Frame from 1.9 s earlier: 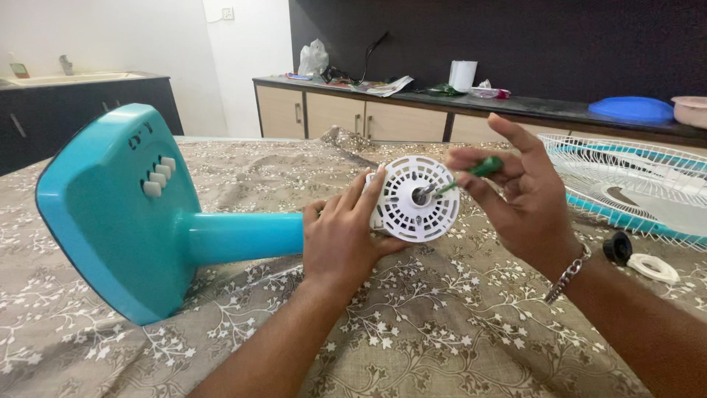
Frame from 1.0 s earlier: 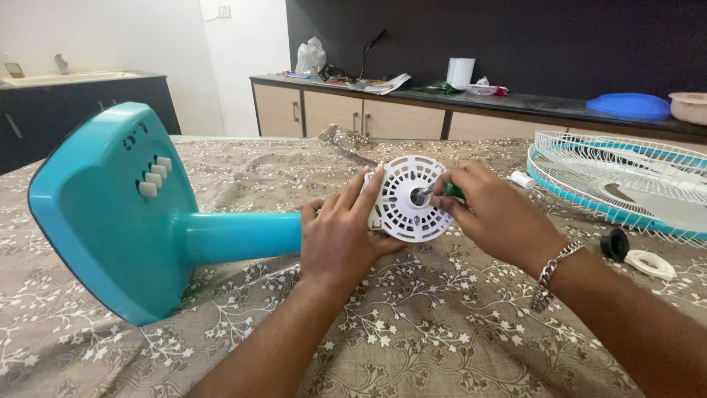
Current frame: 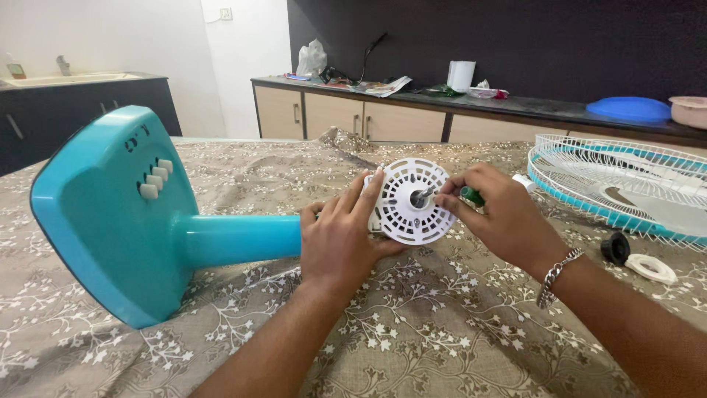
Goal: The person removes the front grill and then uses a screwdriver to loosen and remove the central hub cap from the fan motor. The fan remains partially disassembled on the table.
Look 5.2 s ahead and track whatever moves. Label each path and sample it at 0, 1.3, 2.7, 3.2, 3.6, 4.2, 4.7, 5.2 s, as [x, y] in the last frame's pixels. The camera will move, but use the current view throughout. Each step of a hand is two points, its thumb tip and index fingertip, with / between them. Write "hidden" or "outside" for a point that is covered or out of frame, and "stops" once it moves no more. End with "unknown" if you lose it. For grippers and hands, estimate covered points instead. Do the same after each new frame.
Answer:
green screwdriver: [468, 195] [481, 184] [459, 184] [485, 155] [455, 188] [449, 187] [439, 179] [436, 177]
left hand: [410, 255]/[380, 171] [408, 257]/[378, 173] [407, 259]/[377, 172] [406, 257]/[377, 173] [407, 255]/[376, 173] [408, 249]/[378, 167] [407, 239]/[377, 160] [407, 240]/[377, 163]
right hand: [441, 204]/[447, 199] [505, 141]/[484, 181] [448, 202]/[465, 159] [472, 165]/[467, 165] [437, 208]/[443, 197] [436, 198]/[431, 185] [425, 195]/[448, 188] [430, 194]/[448, 181]

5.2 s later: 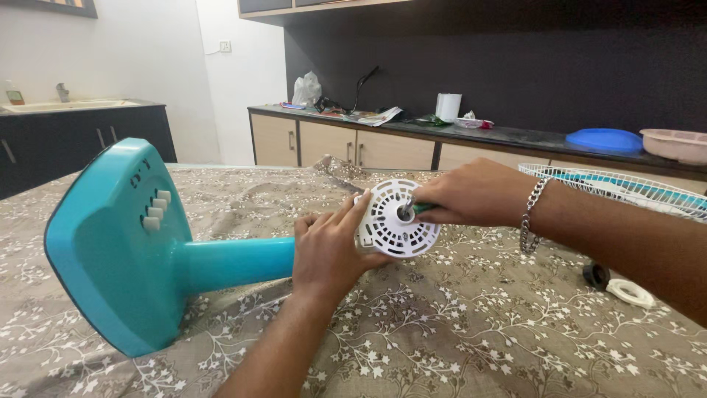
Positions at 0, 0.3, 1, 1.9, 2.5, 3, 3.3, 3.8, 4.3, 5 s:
green screwdriver: [423, 207] [421, 211] [425, 216] [424, 212] [433, 210] [477, 191] [517, 237] [521, 265] [489, 186] [460, 212]
left hand: [396, 267]/[367, 194] [397, 269]/[370, 196] [396, 274]/[364, 192] [394, 275]/[365, 190] [395, 271]/[366, 189] [390, 276]/[365, 192] [391, 272]/[368, 192] [396, 276]/[367, 193] [394, 261]/[353, 194] [395, 260]/[353, 197]
right hand: [418, 223]/[434, 211] [421, 232]/[435, 212] [421, 237]/[433, 217] [418, 231]/[427, 221] [415, 231]/[423, 222] [452, 207]/[459, 207] [495, 254]/[502, 259] [503, 279]/[505, 281] [522, 150]/[491, 187] [447, 213]/[450, 204]

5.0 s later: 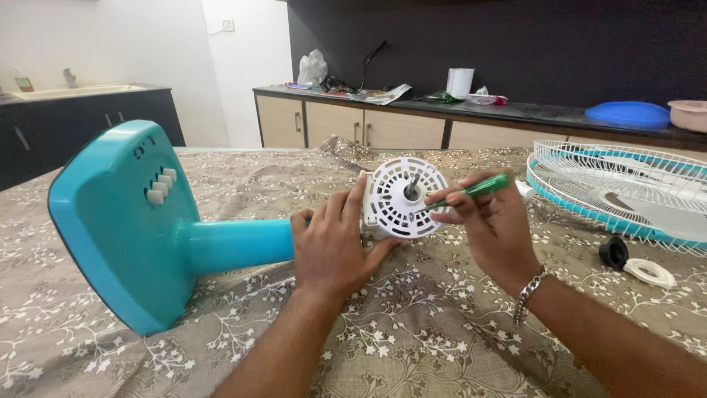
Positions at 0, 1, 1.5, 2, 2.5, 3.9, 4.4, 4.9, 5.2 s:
green screwdriver: [470, 192] [435, 197] [428, 204] [436, 190] [429, 199] [424, 192] [423, 188] [424, 193] [431, 188]
left hand: [400, 242]/[357, 177] [399, 249]/[370, 168] stops
right hand: [456, 193]/[458, 185] [422, 214]/[424, 174] [424, 223]/[417, 187] [425, 207]/[419, 171] [425, 221]/[419, 184] [422, 207]/[416, 173] [418, 197]/[414, 173] [427, 203]/[416, 178] [427, 199]/[422, 176]

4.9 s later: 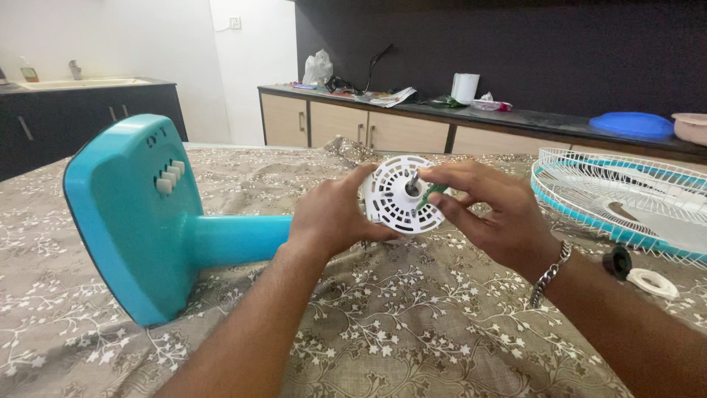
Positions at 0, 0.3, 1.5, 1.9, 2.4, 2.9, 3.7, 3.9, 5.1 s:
right hand: [433, 203]/[423, 177] [433, 199]/[429, 175] [427, 211]/[422, 184] [441, 206]/[432, 162] [429, 203]/[418, 171] [435, 188]/[426, 155] [429, 207]/[413, 174] [433, 198]/[421, 165] [436, 189]/[420, 158]

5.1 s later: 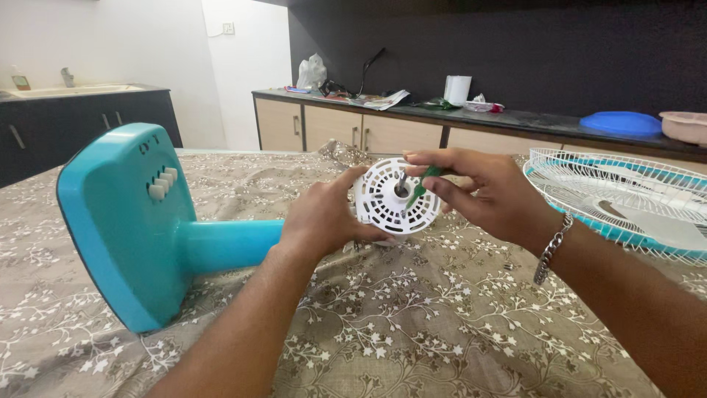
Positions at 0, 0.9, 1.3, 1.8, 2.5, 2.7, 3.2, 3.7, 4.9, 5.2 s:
green screwdriver: [422, 186] [414, 188] [427, 185] [434, 180] [429, 179] [455, 187] [452, 264] [449, 252] stops
left hand: [391, 248]/[363, 172] [394, 248]/[366, 170] [391, 247]/[365, 171] [394, 246]/[366, 168] [390, 245]/[365, 165] [384, 247]/[375, 159] [387, 250]/[393, 152] stops
right hand: [428, 189]/[412, 159] [411, 202]/[401, 184] [431, 194]/[412, 162] [429, 199]/[417, 166] [426, 188]/[413, 162] [438, 199]/[455, 193] [449, 239]/[427, 263] [431, 228]/[428, 250] [435, 230]/[412, 239] [434, 228]/[411, 237]

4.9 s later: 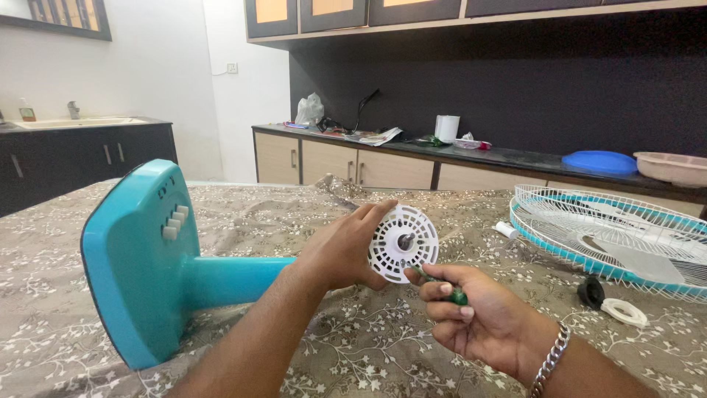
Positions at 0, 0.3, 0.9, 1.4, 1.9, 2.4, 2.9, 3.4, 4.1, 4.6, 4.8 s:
green screwdriver: [444, 289] [444, 286] [454, 283] [436, 274] [443, 289] [437, 282] [426, 275] [434, 299] [421, 279] [440, 272] [464, 292]
left hand: [383, 296]/[390, 199] [383, 290]/[393, 198] [385, 289]/[401, 206] [386, 286]/[402, 205] [385, 291]/[401, 205] [391, 282]/[397, 207] [397, 283]/[400, 208] [388, 288]/[395, 211] [386, 286]/[384, 205] [391, 281]/[380, 197] [387, 280]/[380, 195]
right hand: [431, 269]/[409, 277] [430, 267]/[408, 276] [435, 269]/[411, 281] [431, 279]/[436, 291] [428, 270]/[424, 286] [430, 276]/[414, 288] [426, 284]/[442, 288] [420, 273]/[413, 294] [421, 285]/[429, 288] [440, 251]/[446, 281] [462, 257]/[457, 286]

